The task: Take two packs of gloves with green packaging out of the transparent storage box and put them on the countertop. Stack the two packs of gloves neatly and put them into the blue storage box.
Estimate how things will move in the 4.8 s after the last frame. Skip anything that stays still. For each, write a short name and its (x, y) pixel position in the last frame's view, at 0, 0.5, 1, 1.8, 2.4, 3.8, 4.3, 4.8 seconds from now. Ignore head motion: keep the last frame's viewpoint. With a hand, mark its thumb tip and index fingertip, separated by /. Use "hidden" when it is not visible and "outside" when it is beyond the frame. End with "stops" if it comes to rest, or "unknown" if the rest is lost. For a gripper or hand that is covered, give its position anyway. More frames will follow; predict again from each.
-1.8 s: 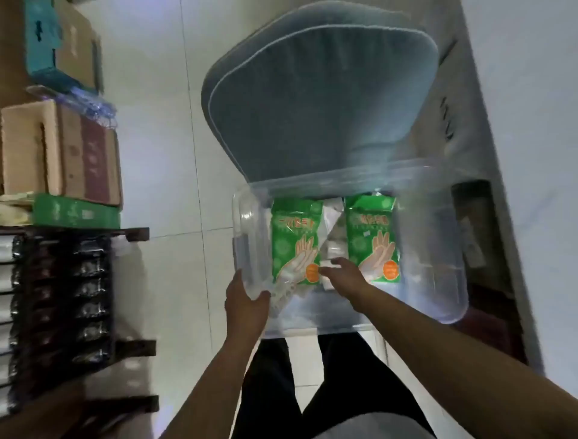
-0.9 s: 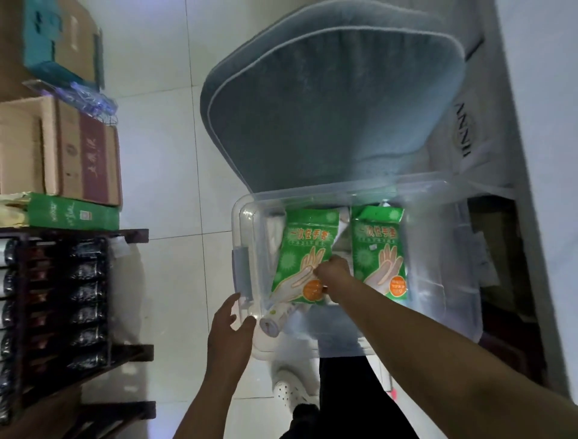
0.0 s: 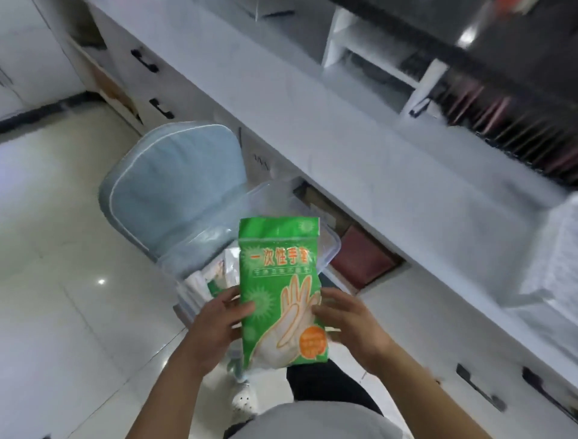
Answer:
green glove pack: (281, 291) (391, 290) (438, 244) (397, 215) (391, 212) (571, 274) (453, 221) hidden
green glove pack with small sticker: (273, 248) (273, 248) (273, 248) (275, 249) (274, 249) (411, 216) (394, 191) (421, 215)
left hand: (264, 309)/(265, 290) (357, 301)/(355, 272) (317, 269)/(319, 264) (285, 258)/(277, 264) (284, 260)/(281, 265) (441, 257)/(444, 239) (421, 222)/(421, 202) (431, 229)/(429, 219)
right hand: (312, 313)/(308, 299) (429, 309)/(417, 292) (450, 254)/(448, 239) (417, 228)/(419, 222) (413, 225)/(415, 221) outside (493, 228)/(489, 220) (466, 225)/(463, 202)

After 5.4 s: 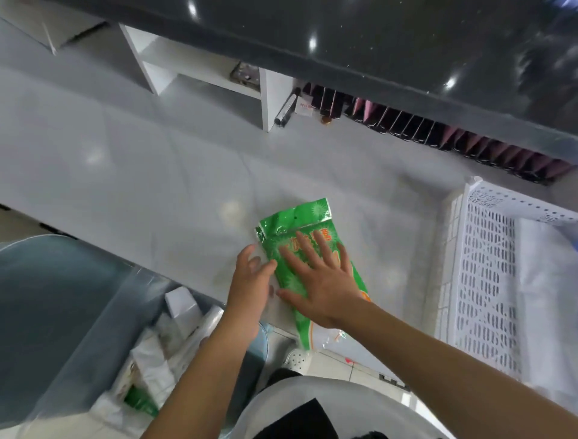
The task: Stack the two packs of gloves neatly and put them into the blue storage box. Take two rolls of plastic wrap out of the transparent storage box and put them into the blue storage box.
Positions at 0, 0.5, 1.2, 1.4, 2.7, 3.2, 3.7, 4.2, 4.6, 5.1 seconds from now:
green glove pack with small sticker: (310, 270) (312, 270) (317, 269) (343, 260) outside outside outside outside stops
left hand: (273, 261)/(260, 241) (270, 267)/(273, 244) (299, 283)/(293, 256) (322, 274)/(316, 236) outside outside outside outside outside outside/(395, 400)
right hand: (280, 285)/(283, 242) (279, 285)/(280, 247) (349, 278)/(345, 252) (380, 278)/(378, 251) outside outside outside outside outside outside/(550, 418)

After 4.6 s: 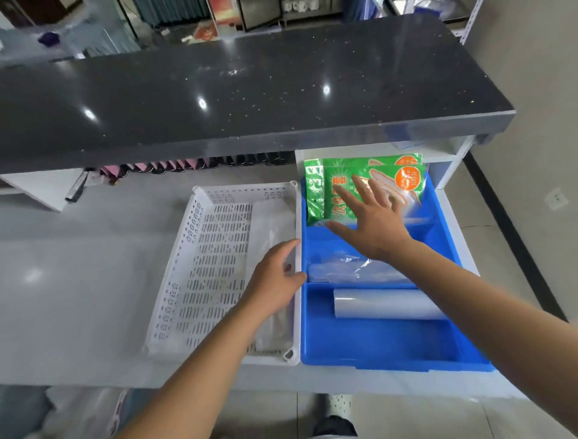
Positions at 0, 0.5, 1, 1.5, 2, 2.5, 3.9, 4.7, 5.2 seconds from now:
white plastic wrap roll: hidden (80, 421) (80, 421) (80, 421) (80, 421) (81, 420) outside outside outside
left hand: (302, 272)/(298, 237) outside/(34, 414) outside outside outside outside outside outside outside
right hand: (327, 221)/(337, 184) outside/(87, 379) outside outside (60, 438)/(60, 424) (80, 422)/(77, 425) outside outside outside

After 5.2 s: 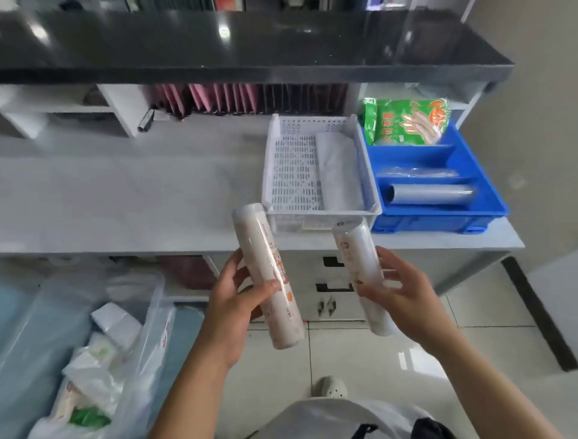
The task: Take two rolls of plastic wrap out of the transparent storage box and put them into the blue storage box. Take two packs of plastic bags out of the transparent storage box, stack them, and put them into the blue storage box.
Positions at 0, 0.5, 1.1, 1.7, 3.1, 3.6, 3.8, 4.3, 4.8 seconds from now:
white plastic wrap roll: (366, 276) (495, 203) (437, 198) (431, 209) (454, 208) (454, 208) (454, 208) hidden hidden
plastic wrap roll with orange print: (268, 276) (349, 213) (354, 179) (348, 168) (447, 194) (450, 189) (441, 184) hidden hidden
left hand: (278, 287)/(260, 248) (363, 213)/(342, 189) (363, 174)/(351, 161) (358, 165)/(344, 151) (447, 198)/(461, 177) (448, 199)/(453, 173) (441, 193)/(428, 159) (223, 411)/(201, 388) outside
right hand: (359, 286)/(362, 250) (492, 231)/(498, 194) (449, 201)/(428, 185) (445, 203)/(426, 204) (510, 190)/(505, 178) (494, 181)/(483, 167) (471, 173)/(459, 160) (285, 318)/(266, 299) (154, 382)/(134, 371)

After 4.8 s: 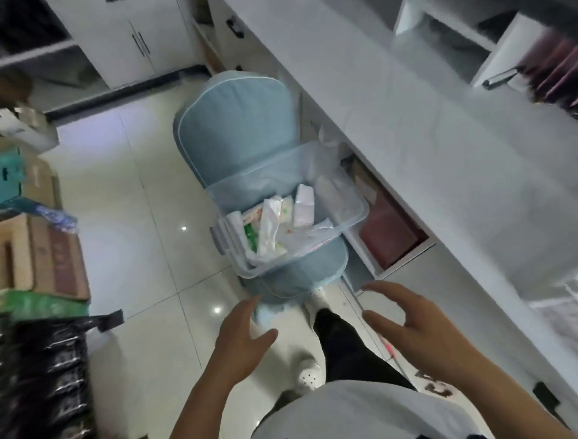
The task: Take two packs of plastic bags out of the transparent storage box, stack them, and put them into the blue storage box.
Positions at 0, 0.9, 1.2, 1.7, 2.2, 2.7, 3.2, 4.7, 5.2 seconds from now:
banded pack of plastic bags: (305, 239) (305, 239) (306, 238) (297, 221) (273, 189) (239, 217) (237, 234) (364, 182) (459, 181)
banded pack of plastic bags: (269, 225) (269, 225) (269, 225) (269, 225) (269, 225) (269, 225) (266, 220) (455, 201) (549, 186)
left hand: (276, 329)/(258, 292) (252, 249)/(227, 252) (251, 250)/(227, 251) (256, 226)/(243, 215) (270, 186)/(270, 180) (239, 216)/(233, 209) (236, 232)/(230, 227) (358, 185)/(360, 172) (452, 177)/(457, 171)
right hand: (361, 311)/(355, 286) (309, 233)/(298, 227) (309, 237)/(300, 228) (302, 214)/(296, 215) (278, 184)/(273, 183) (281, 219)/(285, 220) (268, 222)/(269, 222) (472, 200)/(472, 193) (574, 179)/(567, 176)

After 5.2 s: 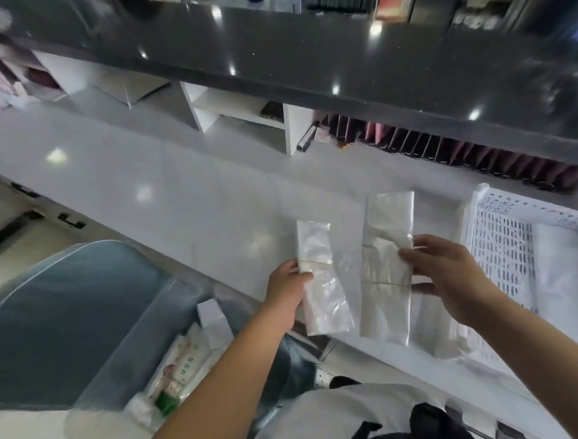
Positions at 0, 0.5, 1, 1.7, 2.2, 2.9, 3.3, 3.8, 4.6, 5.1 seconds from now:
banded pack of plastic bags: (322, 276) (315, 269) (312, 279) (312, 290) outside outside outside outside outside outside
banded pack of plastic bags: (387, 267) (335, 263) (326, 272) (321, 278) (377, 429) outside outside outside outside outside
left hand: (313, 279)/(314, 267) (307, 278)/(313, 260) (318, 278)/(305, 265) (318, 289)/(309, 263) (356, 421)/(361, 384) outside outside outside outside outside
right hand: (400, 251)/(394, 248) (343, 247)/(340, 247) (335, 262)/(340, 248) (331, 268)/(338, 260) outside outside outside outside outside outside

